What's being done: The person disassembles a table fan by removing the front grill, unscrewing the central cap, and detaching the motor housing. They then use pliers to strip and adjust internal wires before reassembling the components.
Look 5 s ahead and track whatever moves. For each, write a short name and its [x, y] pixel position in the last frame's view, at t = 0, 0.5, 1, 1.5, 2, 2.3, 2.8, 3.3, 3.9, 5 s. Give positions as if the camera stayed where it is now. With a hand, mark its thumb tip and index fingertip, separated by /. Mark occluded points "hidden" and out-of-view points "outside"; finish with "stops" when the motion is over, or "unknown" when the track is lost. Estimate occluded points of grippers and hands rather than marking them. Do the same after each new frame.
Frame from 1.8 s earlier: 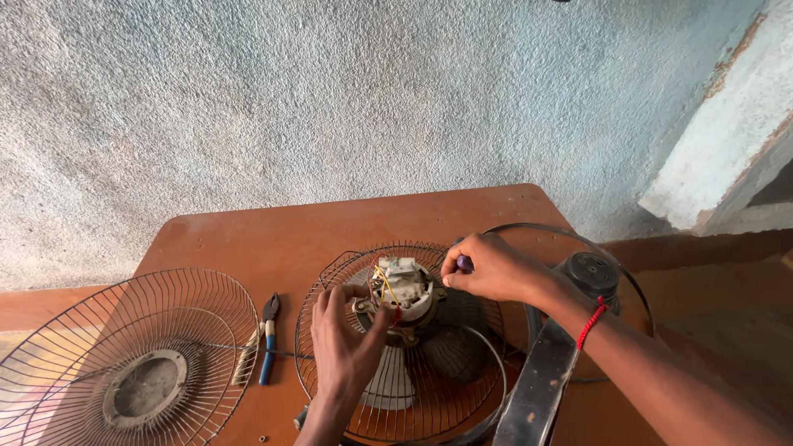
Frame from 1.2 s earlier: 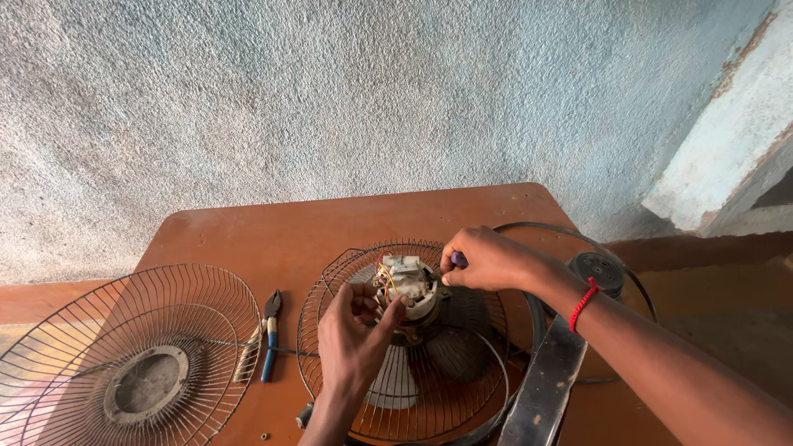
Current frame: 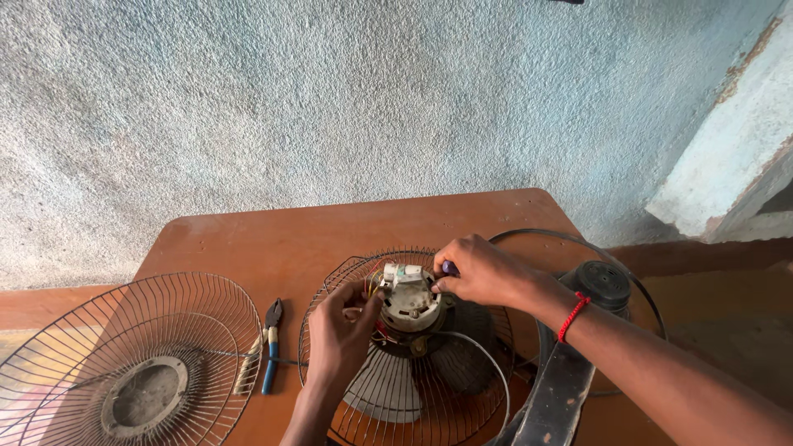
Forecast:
purple-handled screwdriver: [449, 269] [446, 274] [448, 275] [458, 284] [462, 285] [459, 265] [436, 288] [315, 308] [242, 300] [227, 340]
pliers with blue and cream handles: [265, 342] [265, 342] [265, 342] [265, 342] [265, 342] [265, 342] [265, 342] [265, 342] [265, 342] [266, 310]
left hand: [377, 294]/[372, 285] [384, 289]/[380, 267] [381, 274]/[380, 269] [369, 298]/[375, 285] [371, 303]/[372, 294] [355, 305]/[360, 294] [343, 301]/[347, 325] [303, 321]/[318, 319] [237, 312]/[245, 306] [200, 355]/[215, 342]
right hand: [436, 289]/[443, 279] [444, 286]/[441, 283] [442, 287]/[436, 281] [457, 296]/[452, 290] [457, 299]/[456, 293] [465, 275]/[456, 271] [414, 276]/[416, 266] [322, 276]/[321, 270] [304, 291]/[295, 291] [309, 281]/[307, 280]

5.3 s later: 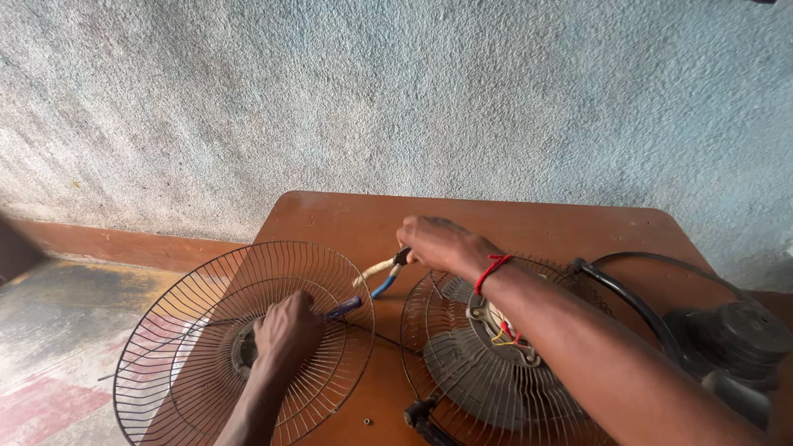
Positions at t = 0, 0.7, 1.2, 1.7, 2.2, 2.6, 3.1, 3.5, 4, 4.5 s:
pliers with blue and cream handles: [388, 269] [497, 296] [627, 309] [763, 306] [783, 327] [759, 319] [780, 316] [744, 291] [732, 282] [732, 281]
left hand: [306, 317]/[309, 315] [436, 251]/[430, 238] [491, 230]/[489, 235] [549, 238]/[558, 249] [543, 272]/[546, 250] [507, 274]/[514, 245] [583, 317]/[563, 236] [624, 297]/[571, 217] [622, 281]/[571, 210] [622, 279]/[578, 220]
right hand: [411, 262]/[414, 252] [432, 229]/[426, 211] [512, 264]/[518, 241] [598, 212]/[594, 208] [594, 233]/[593, 233] [591, 236]/[591, 238] [580, 239]/[581, 240] [576, 230]/[573, 230] [573, 226]/[577, 224] [565, 214]/[571, 229]

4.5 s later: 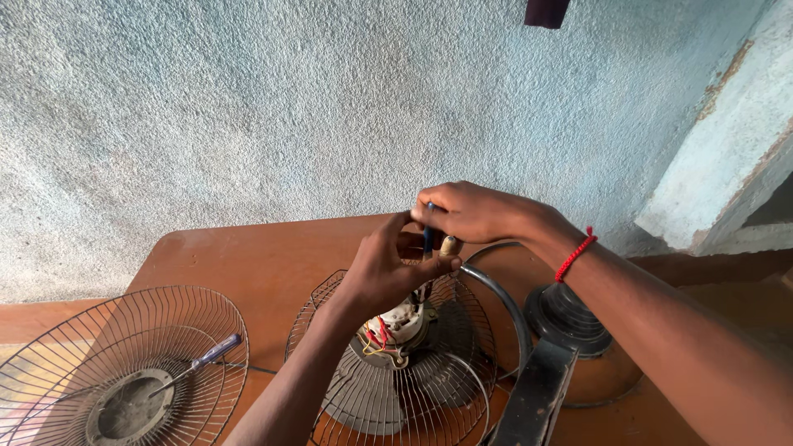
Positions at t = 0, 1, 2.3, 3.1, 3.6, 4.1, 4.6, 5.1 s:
pliers with blue and cream handles: [435, 253] [437, 262] [438, 284] [428, 264] [425, 268] stops
left hand: [455, 266]/[427, 220] [415, 305]/[396, 247] [436, 238]/[432, 229] [422, 216]/[412, 219] [414, 223]/[411, 208] [393, 230]/[398, 215] [397, 230]/[392, 215] [364, 225]/[372, 233]
right hand: [418, 216]/[430, 228] [439, 198]/[426, 208] [455, 205]/[450, 226] [460, 190]/[478, 235] [440, 194]/[451, 242] [421, 210]/[408, 223] [426, 195]/[390, 229] [419, 197]/[400, 247]

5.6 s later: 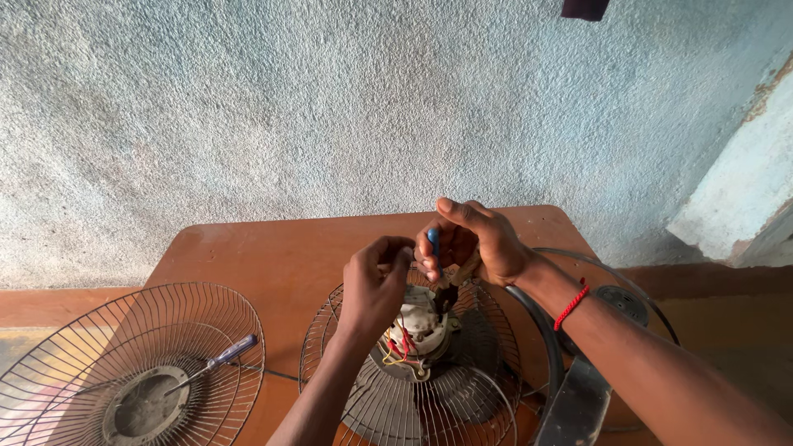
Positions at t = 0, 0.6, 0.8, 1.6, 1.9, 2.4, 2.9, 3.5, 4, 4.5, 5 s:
pliers with blue and cream handles: [446, 273] [445, 261] [447, 288] [470, 251] [473, 251] [467, 255] [447, 281] [458, 270] [455, 263] [463, 263] [460, 257]
left hand: [406, 250]/[408, 245] [478, 245]/[461, 207] [481, 212]/[466, 224] [465, 193]/[488, 209] [465, 196]/[492, 233] [477, 208]/[496, 215] [454, 199]/[454, 208] [453, 213]/[448, 205] [455, 237]/[455, 239] [492, 274]/[442, 200] [493, 265]/[453, 238]
right hand: [445, 199]/[430, 255] [449, 189]/[419, 238] [460, 174]/[430, 233] [521, 168]/[475, 215] [518, 184]/[487, 231] [499, 193]/[480, 215] [461, 271]/[456, 256] [472, 261]/[466, 256] [467, 241]/[469, 235] [460, 256]/[449, 237] [471, 268]/[439, 240]

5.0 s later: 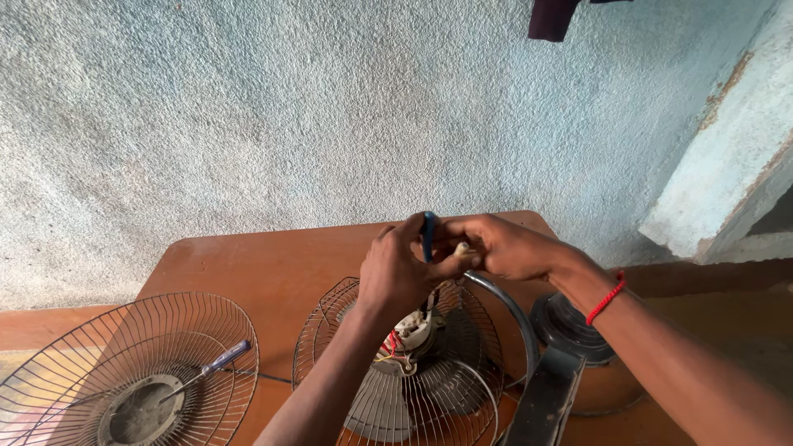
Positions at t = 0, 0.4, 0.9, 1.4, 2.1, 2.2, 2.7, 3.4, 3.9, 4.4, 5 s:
pliers with blue and cream handles: [442, 261] [436, 260] [437, 270] [448, 261] [441, 269] [439, 267] [379, 231] [337, 305] [337, 329] stops
left hand: [472, 267]/[435, 244] [463, 252]/[417, 242] [421, 243]/[428, 242] [461, 258]/[431, 212] [424, 242]/[427, 222] [418, 241]/[423, 222] [350, 214]/[348, 200] [318, 288]/[321, 291] [324, 305]/[323, 309] [321, 309]/[317, 292] [406, 301]/[414, 287]
right hand: [453, 272]/[424, 247] [452, 265]/[448, 260] [453, 253]/[451, 241] [449, 213]/[437, 215] [447, 245]/[419, 199] [444, 240]/[430, 208] [434, 299]/[442, 293] [435, 309]/[429, 303] [428, 313]/[435, 308] [429, 311]/[431, 299] [441, 310]/[435, 300]

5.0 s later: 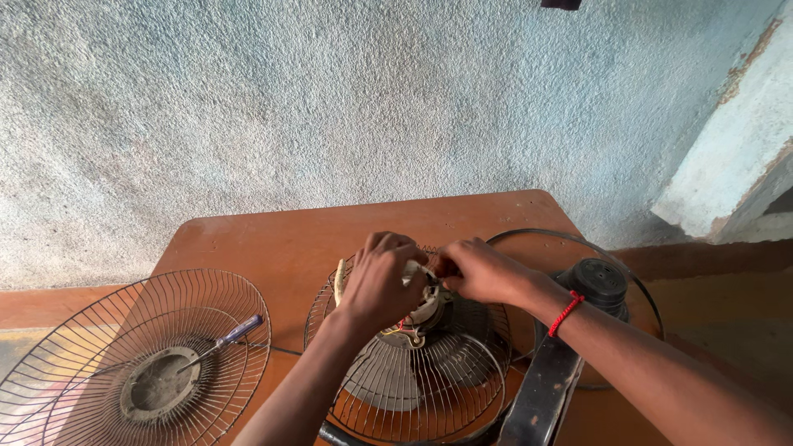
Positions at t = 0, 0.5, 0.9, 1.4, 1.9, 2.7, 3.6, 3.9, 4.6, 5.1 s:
left hand: [414, 275]/[422, 261] [431, 282]/[425, 269] [434, 282]/[426, 266] [438, 277]/[426, 268] [417, 271]/[420, 264] [420, 272]/[422, 267] [425, 292]/[424, 266] stops

